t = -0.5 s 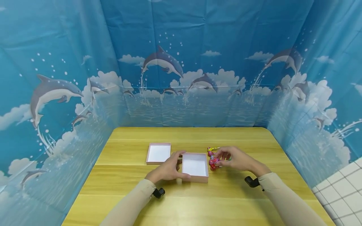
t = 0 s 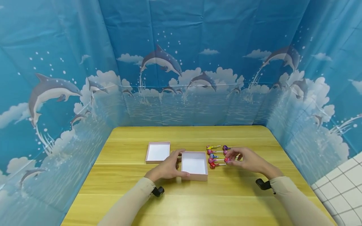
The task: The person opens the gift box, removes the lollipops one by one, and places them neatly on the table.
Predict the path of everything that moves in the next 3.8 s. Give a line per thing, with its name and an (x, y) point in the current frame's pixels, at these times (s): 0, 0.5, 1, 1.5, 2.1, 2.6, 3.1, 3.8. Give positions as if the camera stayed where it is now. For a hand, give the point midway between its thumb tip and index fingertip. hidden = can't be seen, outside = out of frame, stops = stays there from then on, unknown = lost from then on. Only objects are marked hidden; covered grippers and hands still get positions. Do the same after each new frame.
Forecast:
red-pink wrapped lollipop: (227, 160) (230, 161) (230, 162) (231, 165) stops
right hand: (232, 160) (235, 161) (237, 164) stops

